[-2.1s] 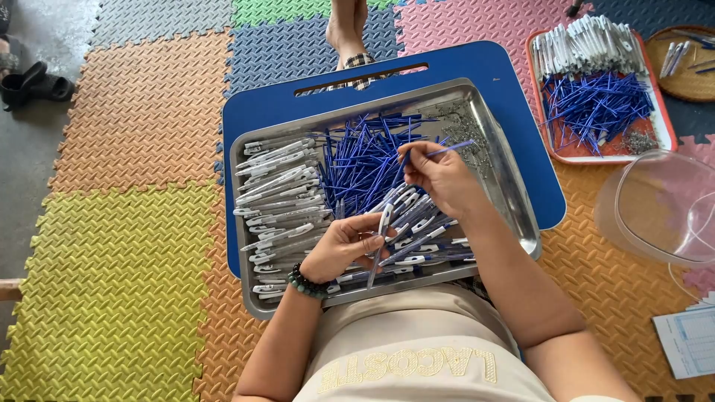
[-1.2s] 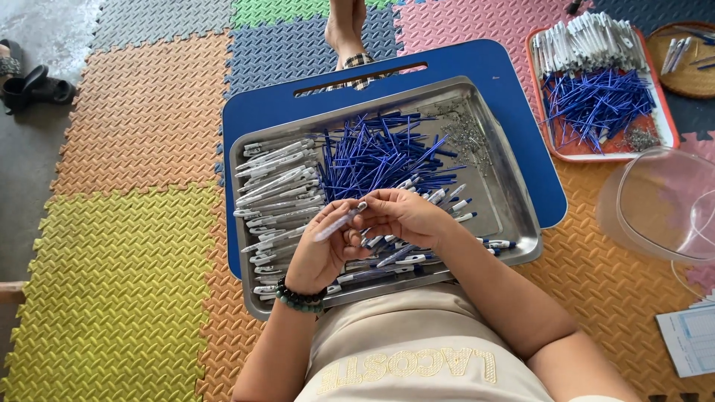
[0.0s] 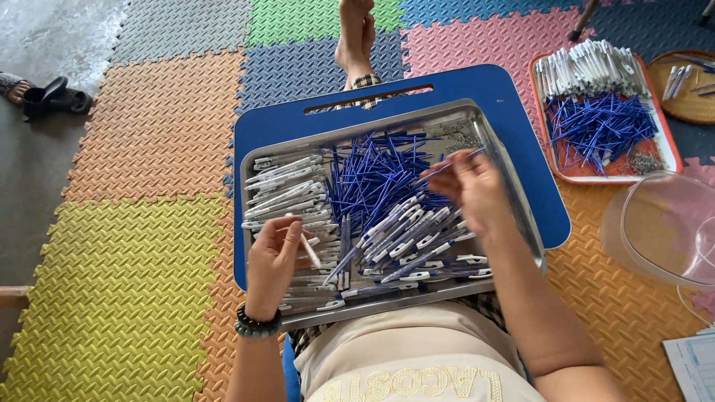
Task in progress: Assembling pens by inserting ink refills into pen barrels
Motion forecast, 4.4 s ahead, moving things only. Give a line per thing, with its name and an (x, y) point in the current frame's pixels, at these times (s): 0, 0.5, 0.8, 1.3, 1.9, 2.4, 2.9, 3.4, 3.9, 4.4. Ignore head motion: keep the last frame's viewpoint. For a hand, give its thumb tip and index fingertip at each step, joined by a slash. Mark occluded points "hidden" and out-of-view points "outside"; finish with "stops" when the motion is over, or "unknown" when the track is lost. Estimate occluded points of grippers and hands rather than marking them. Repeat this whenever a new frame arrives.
thin blue ink refill: (451, 166) (491, 151) (492, 152) (460, 166) (421, 182) (419, 185) (407, 198) (397, 217) (428, 181) (429, 182)
clear pen barrel with white clip: (345, 260) (345, 260) (345, 260) (344, 259) (379, 221) (376, 225) (375, 224) (375, 226) (382, 233) (386, 248)
left hand: (295, 224)/(300, 221) (290, 230)/(265, 227) (345, 276)/(331, 266) (330, 287)/(335, 269) (384, 235)/(379, 197) (383, 235)/(373, 201) (383, 235)/(372, 202) (383, 236)/(371, 206) (387, 239)/(383, 210) (388, 258)/(392, 230)
right hand: (465, 154)/(456, 159) (487, 146)/(480, 156) (492, 148)/(483, 160) (441, 177)/(445, 159) (396, 197)/(392, 197) (387, 207)/(393, 198) (380, 210)/(393, 203) (381, 216)/(382, 216) (395, 192)/(389, 196) (402, 181)/(396, 184)

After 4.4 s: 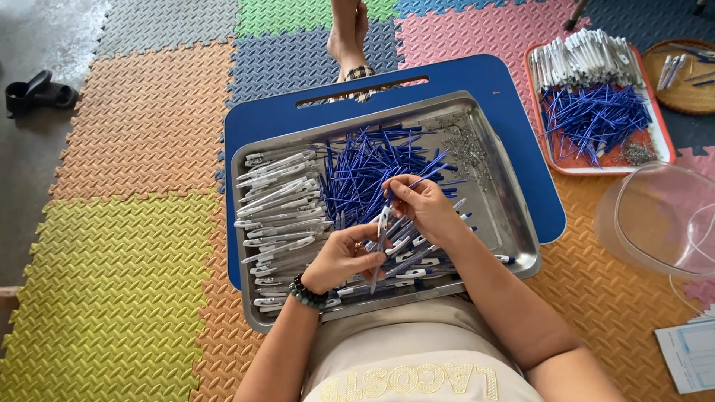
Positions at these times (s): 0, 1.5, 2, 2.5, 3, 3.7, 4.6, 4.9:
thin blue ink refill: (420, 181) (389, 197) (380, 207) (422, 171) (458, 139) (498, 161) (420, 164) (411, 187)
clear pen barrel with white clip: (379, 248) (345, 250) (338, 214) (319, 224) (306, 227) (287, 232) stops
clear pen barrel with white clip: hidden hidden hidden hidden hidden hidden (373, 226) (358, 230)
left hand: (381, 258)/(385, 229) (348, 230)/(358, 227) (338, 222)/(352, 211) (304, 209)/(315, 196) (281, 234)/(273, 201) (352, 244)/(337, 241) (363, 242)/(376, 218) (356, 232)/(344, 218)
right hand: (394, 180)/(387, 183) (393, 186)/(387, 193) (380, 205)/(374, 210) (400, 180)/(402, 171) (462, 141)/(463, 137) (485, 159)/(479, 168) (409, 161)/(402, 174) (393, 193)/(387, 205)

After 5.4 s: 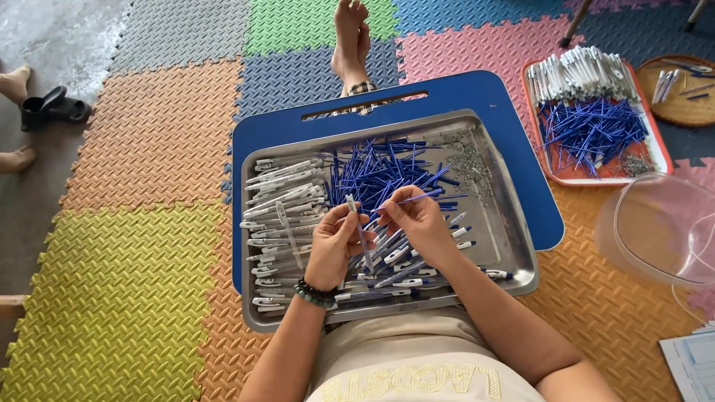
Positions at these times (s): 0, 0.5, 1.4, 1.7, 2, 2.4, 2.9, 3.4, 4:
thin blue ink refill: (407, 201) (409, 203) (411, 224) (410, 223) (403, 235) (429, 208) (457, 195) (432, 199) (409, 219)
clear pen barrel with white clip: (360, 232) (372, 240) (372, 236) (373, 234) (373, 236) (377, 250) (379, 268) (370, 264) (351, 263)
blue refill with plunger: hidden hidden hidden hidden hidden (381, 207) (409, 207) hidden hidden
left hand: (352, 213)/(355, 208) (375, 237)/(372, 206) (371, 235)/(366, 202) (371, 235)/(365, 204) (372, 238)/(365, 206) (377, 247)/(377, 218) (380, 265)/(388, 236) (371, 257)/(376, 215) (359, 241)/(369, 230)
right hand: (388, 201)/(392, 203) (383, 211)/(389, 208) (376, 228)/(383, 223) (376, 225)/(385, 222) (373, 229)/(382, 231) (393, 209)/(386, 198) (430, 176)/(419, 176) (395, 203)/(417, 174) (393, 206)/(391, 210)

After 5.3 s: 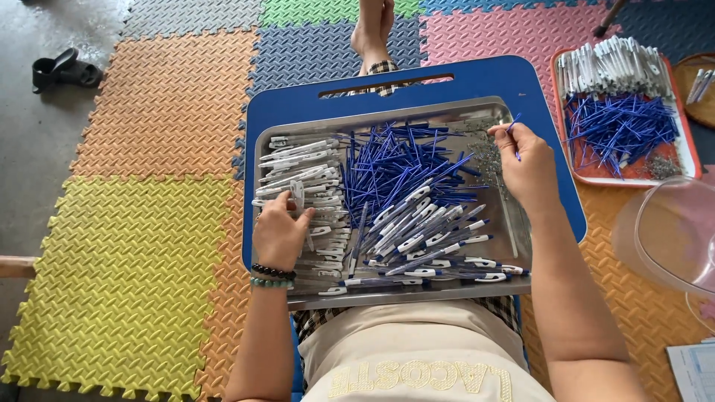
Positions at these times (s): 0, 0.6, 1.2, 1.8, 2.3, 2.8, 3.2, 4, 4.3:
thin blue ink refill: (508, 130) (457, 153) (453, 166) (429, 190) (424, 200) (425, 203) (420, 208) (453, 185) (493, 179)
clear pen barrel with white clip: (357, 239) (357, 239) (353, 203) (373, 217) (385, 223) (384, 222) (385, 220) (391, 243) (390, 253)
blue refill with plunger: hidden hidden hidden hidden hidden hidden hidden (412, 198) (442, 181)
left hand: (310, 212)/(291, 195) (342, 256)/(335, 249) (338, 226)/(335, 225) (375, 205)/(379, 183) (384, 220)/(383, 188) (385, 218)/(383, 186) (388, 218)/(383, 185) (393, 243)/(402, 211) (393, 250)/(405, 214)
right hand: (497, 132)/(488, 136) (441, 142)/(434, 143) (446, 166)/(435, 159) (402, 194)/(399, 195) (393, 211)/(398, 203) (392, 208)/(398, 205) (389, 207)/(397, 207) (425, 176)/(418, 180) (479, 155)/(465, 158)

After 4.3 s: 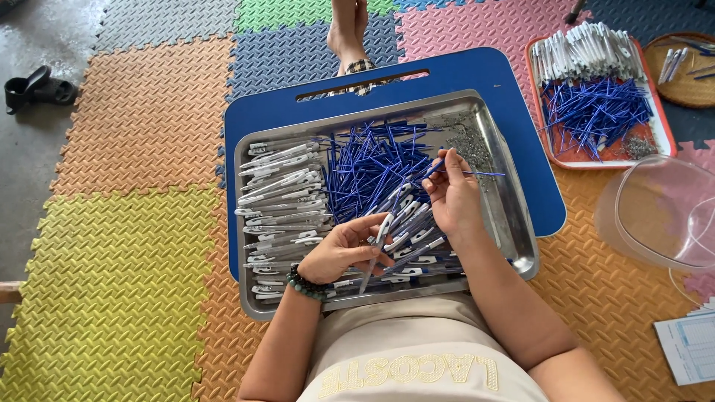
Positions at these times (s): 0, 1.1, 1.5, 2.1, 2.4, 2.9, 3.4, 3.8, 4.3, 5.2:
thin blue ink refill: (471, 173) (393, 197) (383, 218) (458, 156) (506, 137) (458, 157) (450, 166) (424, 198) (421, 200) (420, 207)
clear pen barrel with white clip: (375, 254) (361, 256) (353, 244) (282, 215) (289, 224) hidden hidden hidden hidden hidden
left hand: (378, 250)/(388, 214) (366, 238)/(373, 222) (358, 227)/(363, 221) (281, 204)/(270, 206) (279, 210)/(266, 212) (388, 229)/(381, 218) (370, 248)/(377, 233) (382, 230)/(383, 196) (383, 233)/(381, 197) (374, 234)/(376, 204)
right hand: (457, 151)/(443, 154) (400, 186)/(390, 194) (387, 199)/(382, 212) (469, 146)/(456, 149) (509, 132)/(495, 135) (467, 150)/(449, 157) (427, 171)/(430, 169) (391, 204)/(398, 200) (387, 207)/(393, 203) (386, 210)/(392, 208)

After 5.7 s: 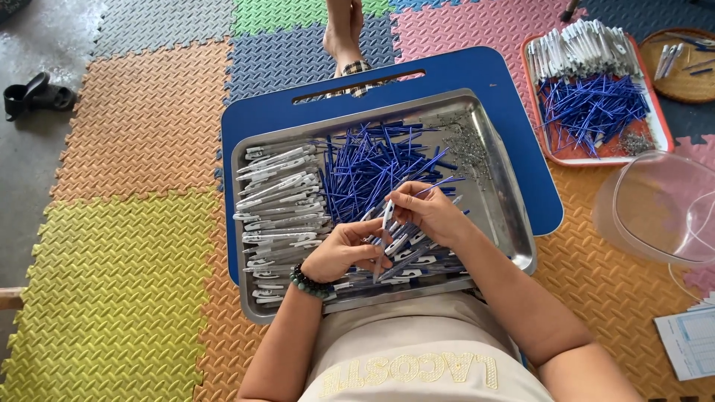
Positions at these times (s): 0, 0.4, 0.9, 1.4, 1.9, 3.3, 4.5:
thin blue ink refill: (425, 189) (429, 188) (417, 200) (415, 210) (421, 211) (429, 184) (425, 182)
clear pen barrel with white clip: (382, 239) (376, 230) (375, 226) (377, 225) (377, 225) (378, 247) (365, 219)
left hand: (379, 251)/(387, 217) (373, 242)/(379, 210) (375, 238)/(374, 199) (377, 237)/(372, 198) (377, 236)/(373, 198) (374, 257)/(387, 222) (364, 232)/(364, 191)
right hand: (392, 192)/(392, 199) (399, 189)/(397, 170) (381, 211)/(385, 205) (380, 216)/(388, 212) (389, 204)/(395, 203) (401, 185)/(394, 185) (407, 180)/(405, 151)

